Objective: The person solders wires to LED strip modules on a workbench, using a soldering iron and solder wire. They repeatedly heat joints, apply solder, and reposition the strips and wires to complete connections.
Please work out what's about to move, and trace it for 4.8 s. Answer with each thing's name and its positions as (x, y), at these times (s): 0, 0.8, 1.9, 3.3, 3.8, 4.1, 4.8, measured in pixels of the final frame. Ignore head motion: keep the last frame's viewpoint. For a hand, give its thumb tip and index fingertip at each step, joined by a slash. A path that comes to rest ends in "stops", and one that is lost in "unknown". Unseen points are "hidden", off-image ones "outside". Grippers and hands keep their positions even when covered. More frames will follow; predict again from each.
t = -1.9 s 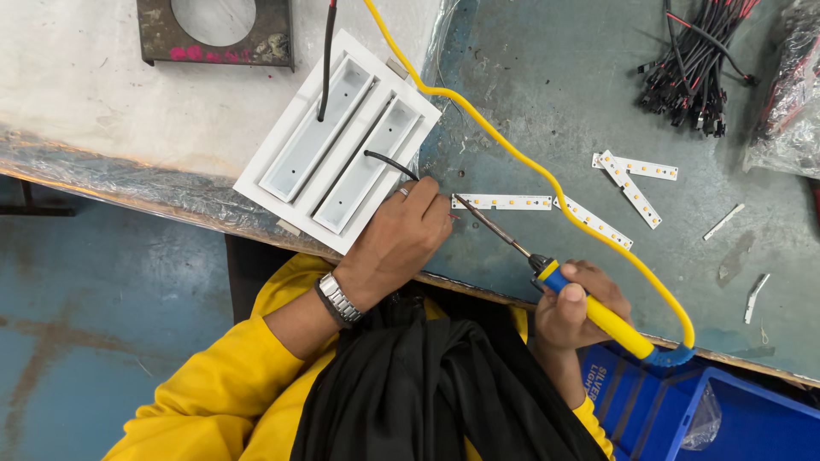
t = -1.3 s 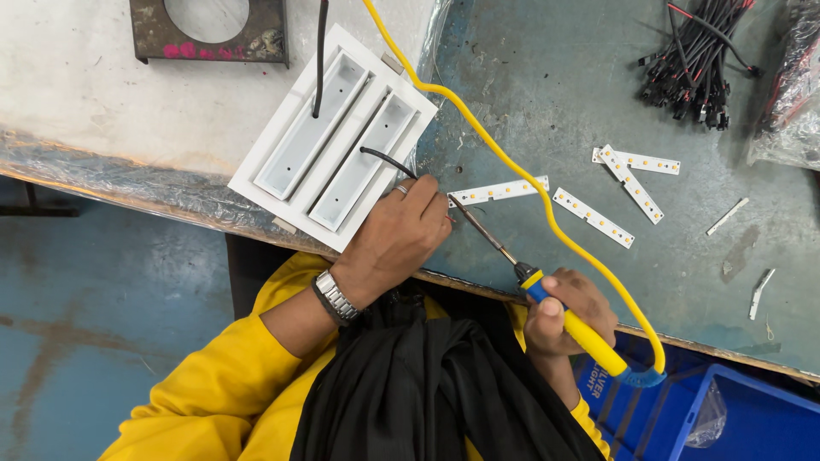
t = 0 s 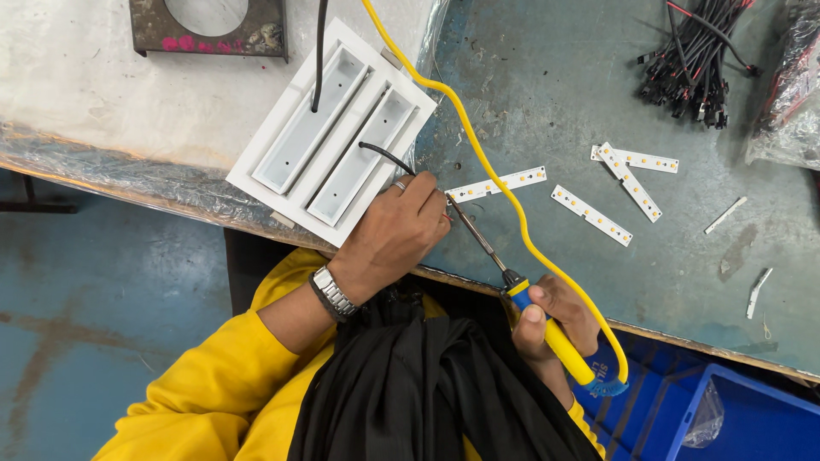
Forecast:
yellow and blue soldering iron: (523, 297) (570, 280) (639, 195) (568, 184) (567, 179) (565, 175) (638, 161)
black cable with red and black leads: (389, 155) (392, 155) (398, 148) (410, 146) (409, 146) (411, 145) hidden
left hand: (439, 217)/(425, 221) (438, 213)/(423, 221) (443, 206)/(436, 203) (452, 207)/(440, 208) (453, 206)/(443, 207) (452, 207)/(441, 206) (436, 152)/(443, 139)
right hand: (535, 305)/(538, 293) (604, 286)/(596, 278) (666, 189)/(653, 192) (592, 184)/(582, 180) (589, 180)/(580, 175) (591, 176)/(581, 171) (679, 152)/(652, 152)

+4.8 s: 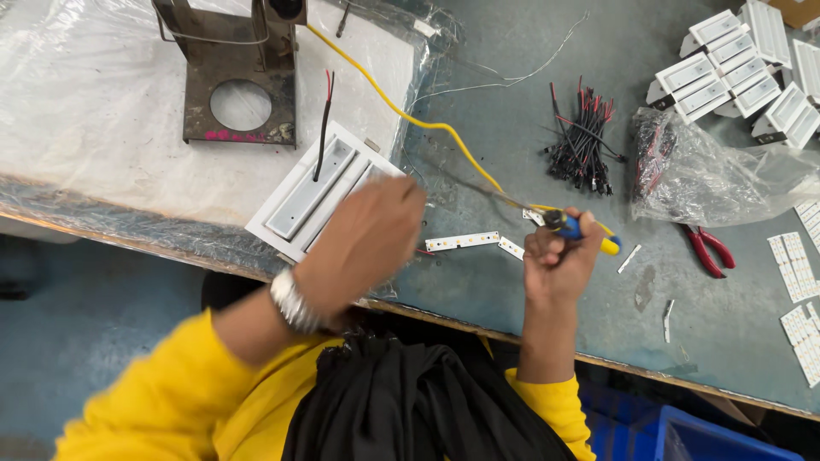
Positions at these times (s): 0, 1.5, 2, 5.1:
yellow and blue soldering iron: (564, 225) (548, 231) (549, 231) (534, 211)
thin silver solder wire: (506, 85) (509, 124) (512, 126) hidden
left hand: (405, 219)/(410, 209) (467, 204)/(463, 197) (466, 203)/(463, 196) unknown
right hand: (591, 218)/(573, 218) (577, 227)/(563, 226) (575, 227)/(561, 226) (565, 211)/(541, 199)

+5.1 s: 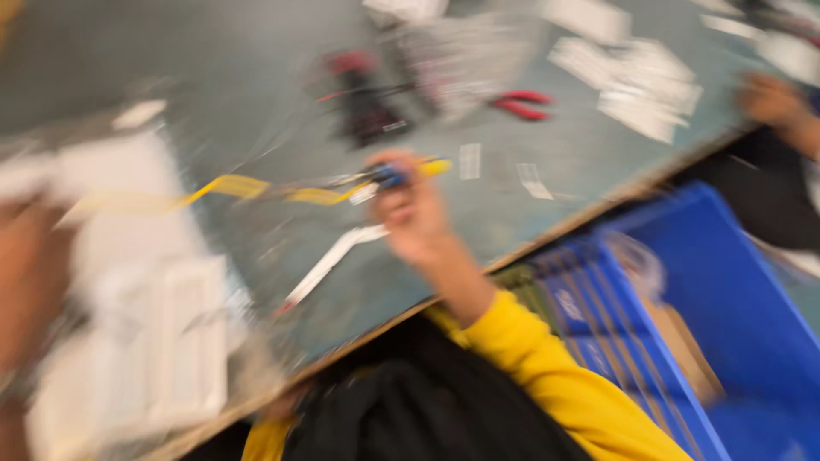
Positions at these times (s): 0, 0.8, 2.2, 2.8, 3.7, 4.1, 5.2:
yellow and blue soldering iron: (384, 177) (421, 149) (451, 179) (424, 219) (422, 229) (420, 238) (424, 186)
black cable with red and black leads: (215, 313) (215, 313) (266, 300) (266, 298) (268, 296) (269, 294) (275, 277)
right hand: (406, 158)/(381, 163) (442, 126)/(426, 140) (468, 152)/(453, 172) (430, 197)/(424, 206) (425, 210)/(419, 218) (420, 225)/(416, 228) (440, 175)/(429, 180)

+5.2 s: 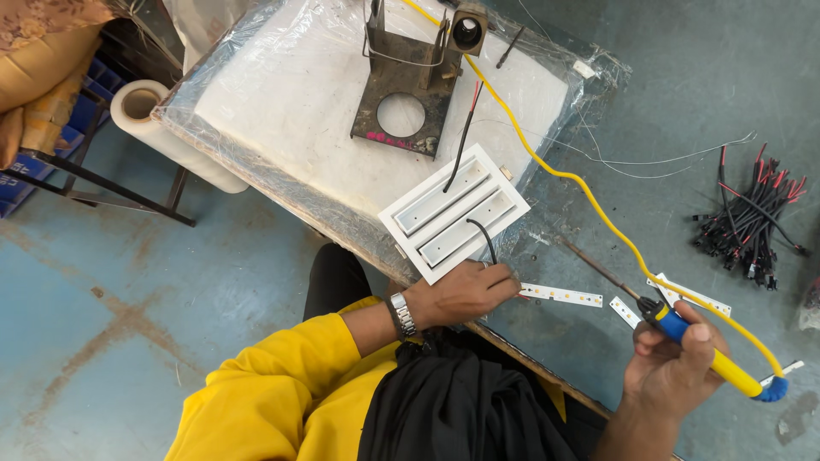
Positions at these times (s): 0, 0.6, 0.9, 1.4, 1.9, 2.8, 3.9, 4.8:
yellow and blue soldering iron: (669, 323) (639, 284) (617, 275) (603, 270) (599, 287) (594, 299) (554, 294) (602, 293)
white LED strip: (561, 295) (561, 295) (550, 290) (542, 286) (543, 291) (542, 293) (515, 284) (526, 287)
black cable with red and black leads: (488, 238) (496, 231) (496, 222) (484, 209) (468, 234) (462, 253) (454, 256) (473, 245)
left hand: (502, 292)/(510, 285) (508, 288)/(511, 278) (511, 280)/(508, 273) (501, 266)/(499, 259) (485, 293)/(492, 283) (480, 314)/(488, 302) (473, 309)/(480, 299) (489, 302)/(505, 288)
right hand: (701, 335)/(678, 323) (628, 313)/(630, 284) (585, 295)/(592, 282) (570, 278)/(572, 275) (552, 311)/(568, 297) (545, 315)/(566, 304) (502, 313)/(525, 296) (546, 306)/(568, 298)

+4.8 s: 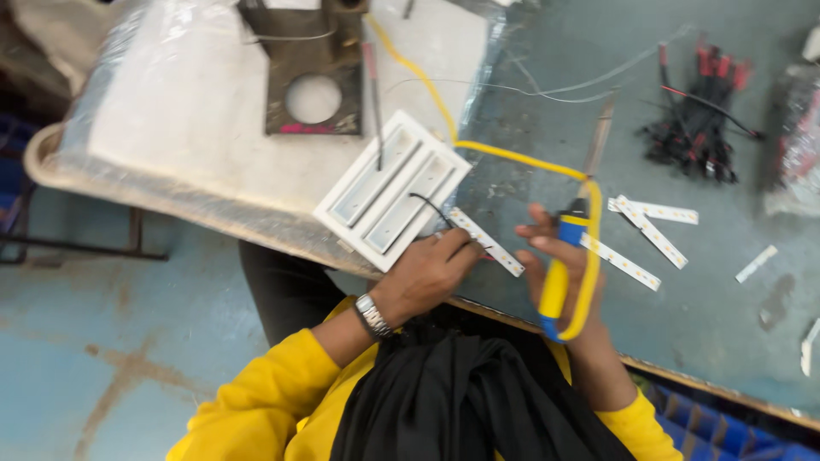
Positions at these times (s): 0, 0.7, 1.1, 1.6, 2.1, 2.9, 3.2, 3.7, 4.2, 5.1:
yellow and blue soldering iron: (573, 228) (699, 140) (778, 85) (750, 118) (799, 218) (754, 155) (692, 139) (740, 150) (763, 141) (709, 159)
black cable with red and black leads: (438, 211) (449, 198) (449, 198) (444, 197) (440, 197) (433, 197) (429, 198) (404, 155) (396, 160) (380, 160)
left hand: (467, 264)/(479, 246) (473, 247)/(483, 233) (478, 246)/(484, 231) (483, 242)/(477, 234) (482, 194)/(476, 194) (485, 232)/(478, 228) (480, 229)/(471, 225) (403, 112)/(401, 119) (356, 124)/(348, 135) (337, 138)/(341, 150)
right hand: (523, 254)/(540, 242) (807, 161)/(783, 194) (816, 155)/(808, 186) (811, 82)/(768, 122) outside/(798, 217) (808, 137)/(753, 150) (737, 119)/(709, 125) (800, 137)/(751, 152) outside/(773, 180) (752, 190)/(735, 219)

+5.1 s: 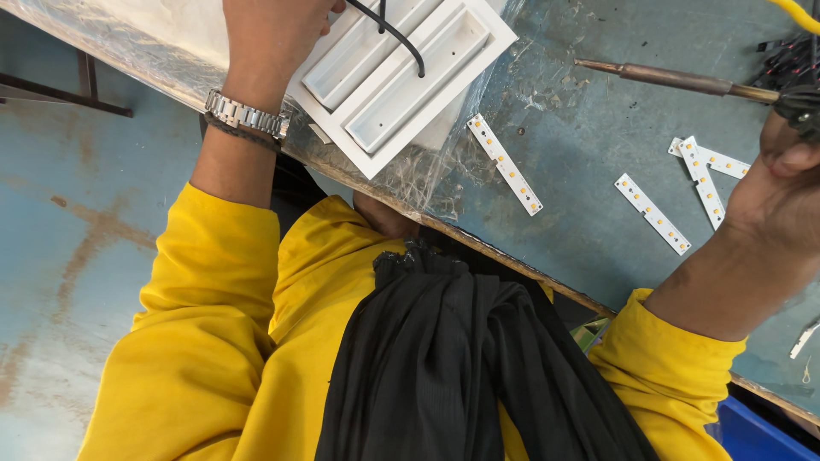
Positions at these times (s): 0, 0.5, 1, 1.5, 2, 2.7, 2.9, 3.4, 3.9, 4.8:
yellow and blue soldering iron: (792, 102) (792, 101) (756, 88) outside outside outside outside outside (750, 169) (746, 148)
black cable with red and black leads: (388, 28) (386, 27) (396, 33) (437, 94) (452, 116) (475, 94) stops
left hand: outside/(339, 3) outside/(336, 11) outside (487, 145)/(485, 138) (495, 191)/(500, 174) outside outside outside outside outside
right hand: outside/(784, 182) outside/(778, 177) outside/(779, 154) outside outside outside outside outside (797, 174)/(759, 156) (794, 149)/(755, 130)

